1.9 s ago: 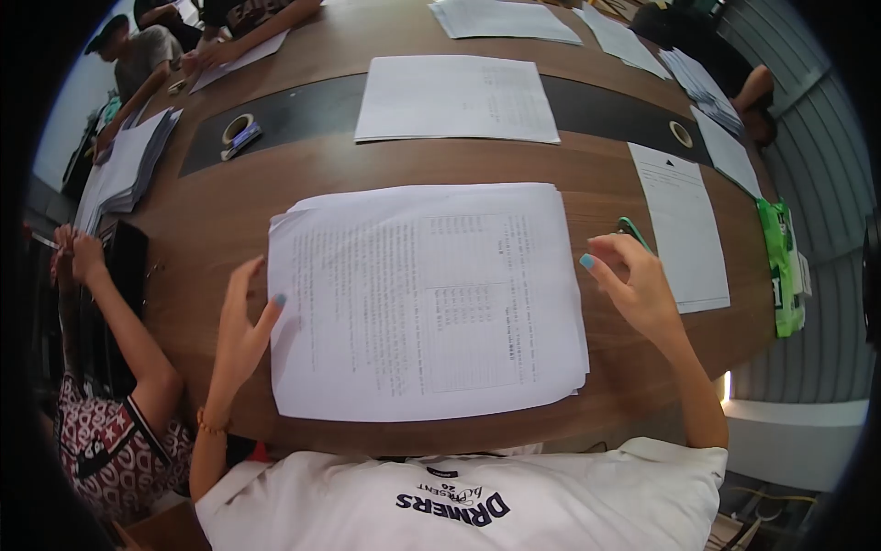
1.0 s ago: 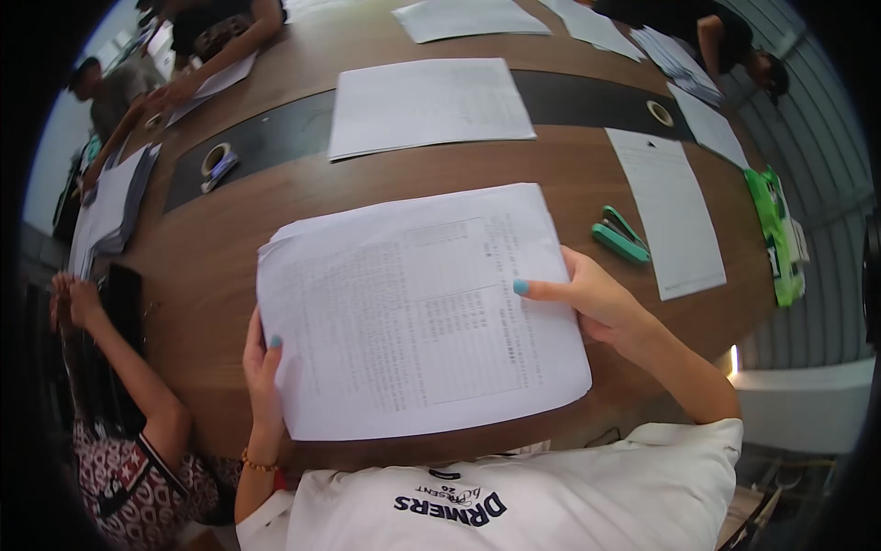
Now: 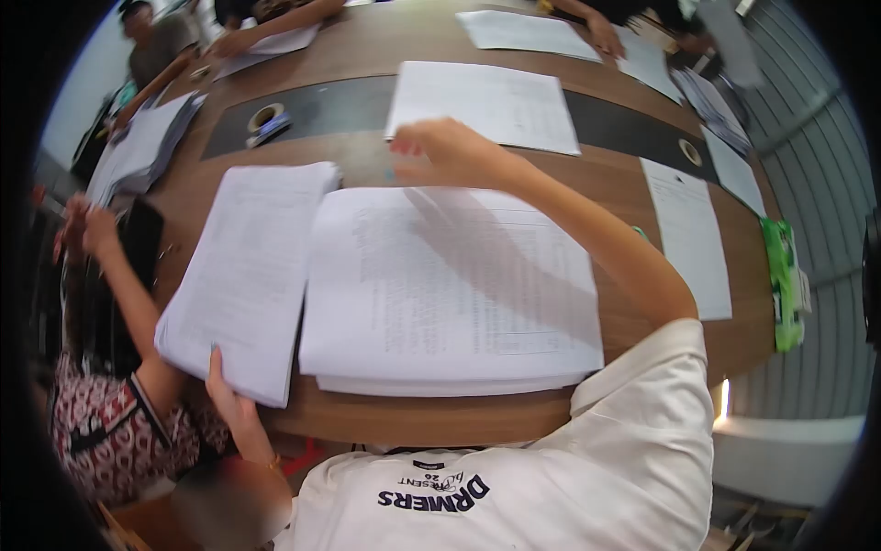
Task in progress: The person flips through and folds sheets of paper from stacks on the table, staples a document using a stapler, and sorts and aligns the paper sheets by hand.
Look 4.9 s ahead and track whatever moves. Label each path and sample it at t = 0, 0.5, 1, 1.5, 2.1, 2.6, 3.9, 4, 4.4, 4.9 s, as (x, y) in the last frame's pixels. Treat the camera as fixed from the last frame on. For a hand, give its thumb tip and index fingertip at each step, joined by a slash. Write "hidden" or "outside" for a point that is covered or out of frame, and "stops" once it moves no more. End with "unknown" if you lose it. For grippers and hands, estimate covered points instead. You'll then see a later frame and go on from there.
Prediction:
stack of printed sheets with a table on the top page: (251, 275) (265, 263) (390, 253) (355, 270) (305, 285) (304, 283) (428, 155) (427, 177) (426, 184) (420, 161)
thick uneven stack of text pages: (454, 289) (519, 280) (610, 285) (621, 277) (625, 280) (662, 258) (669, 246) stops
green stapler: (640, 233) (640, 233) (712, 278) (717, 275) (716, 275) (735, 267) hidden hidden hidden hidden
left hand: (214, 347)/(219, 335) (249, 356)/(243, 344) (375, 349)/(361, 338) (304, 345)/(298, 331) (261, 373)/(264, 356) (260, 373)/(265, 355) (284, 210)/(276, 195) (288, 217)/(279, 200) (283, 234)/(263, 217) (296, 228)/(267, 209)
right hand: (390, 178)/(392, 148) (478, 397)/(437, 383) (601, 370)/(574, 367) (584, 394)/(557, 354) (516, 365)/(496, 344) (580, 325)/(570, 309) (540, 189)/(546, 175) (543, 206)/(550, 188) (537, 225)/(548, 195) (523, 217)/(538, 192)

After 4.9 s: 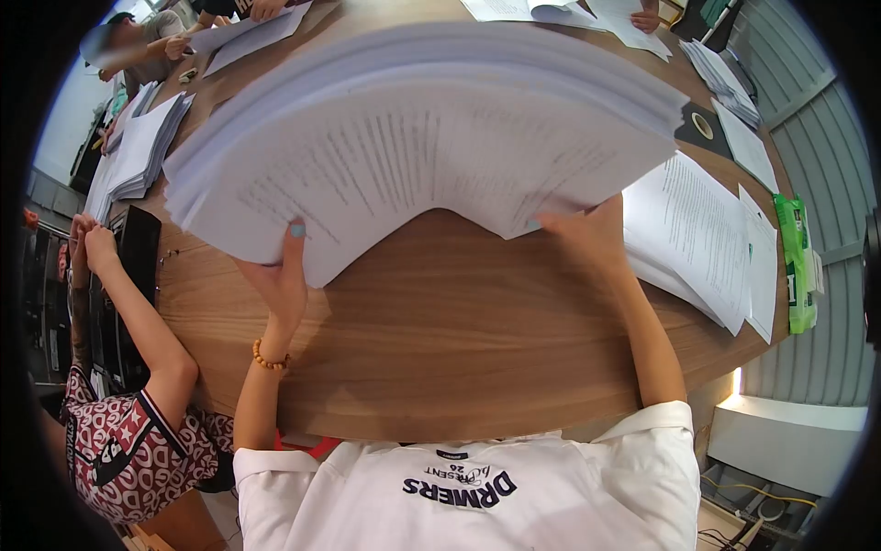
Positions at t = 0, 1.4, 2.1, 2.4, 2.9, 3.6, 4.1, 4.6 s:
stack of printed sheets with a table on the top page: (420, 145) (426, 161) (412, 168) (412, 160) (411, 149) (408, 154) (418, 152) (415, 141)
left hand: (291, 227)/(259, 210) (312, 203)/(299, 187) (296, 235)/(281, 224) (295, 243)/(276, 230) (313, 246)/(302, 232) (324, 248)/(306, 228) (326, 250)/(288, 226) (327, 256)/(301, 228)
right hand: (535, 201)/(551, 173) (545, 187)/(552, 149) (541, 192)/(552, 142) (539, 181)/(540, 157) (537, 195)/(537, 180) (537, 181)/(564, 131) (544, 178)/(558, 142) (541, 165)/(562, 126)

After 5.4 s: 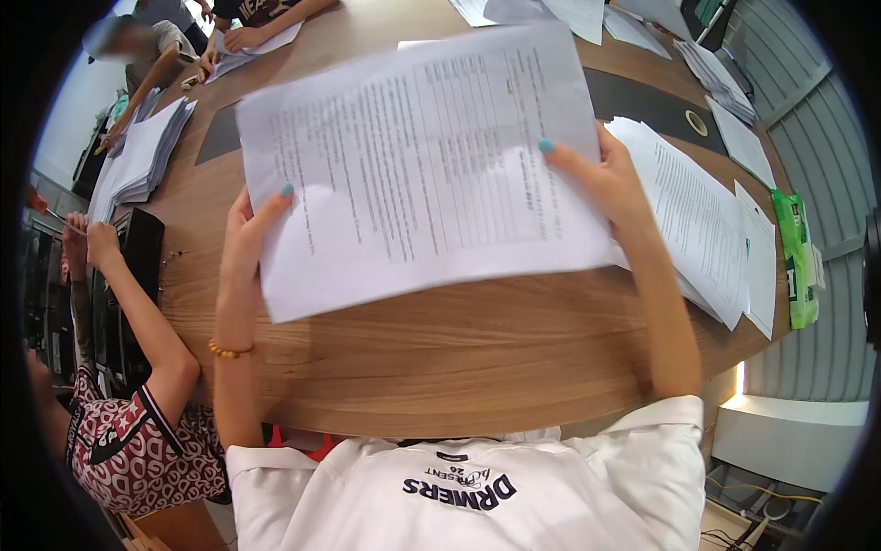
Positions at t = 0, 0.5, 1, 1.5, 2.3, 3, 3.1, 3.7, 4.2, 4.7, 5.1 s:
stack of printed sheets with a table on the top page: (427, 172) (448, 260) (453, 267) (447, 260) (460, 260) (456, 258) (455, 259) (450, 261) (453, 260) (458, 256) (459, 252)
left hand: (288, 196)/(290, 185) (288, 250)/(279, 242) (492, 164)/(479, 167) (486, 167)/(480, 162) (488, 174)/(485, 160) (527, 172)/(526, 164) (528, 174)/(527, 165) (525, 174)/(529, 166) (523, 171)/(524, 161) (510, 162)/(507, 159) (516, 162)/(500, 158)
right hand: (546, 158)/(550, 138) (580, 270)/(591, 253) (493, 337)/(479, 311) (465, 338)/(449, 318) (594, 279)/(589, 253) (579, 228)/(577, 203) (581, 227)/(578, 204) (575, 217)/(572, 198) (563, 209)/(568, 182) (573, 258)/(583, 225) (576, 241)/(588, 210)

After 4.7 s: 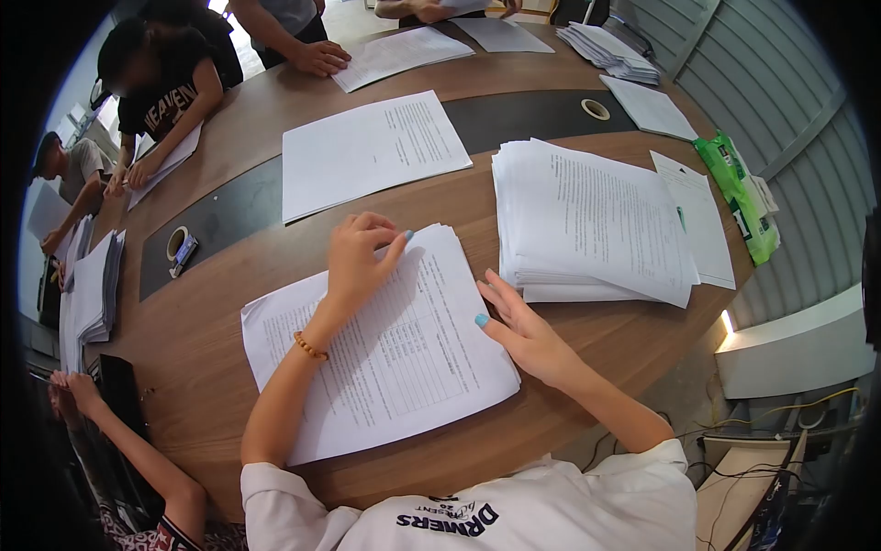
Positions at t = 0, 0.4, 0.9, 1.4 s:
stack of printed sheets with a table on the top page: (383, 342) (380, 340) (371, 348) (355, 306)
left hand: (401, 239)/(399, 235) (405, 239)/(389, 240) (371, 248)/(349, 226) (224, 337)/(237, 298)
right hand: (481, 318)/(490, 276) (477, 305)/(488, 262) (431, 302)/(430, 286) (449, 259)/(447, 242)

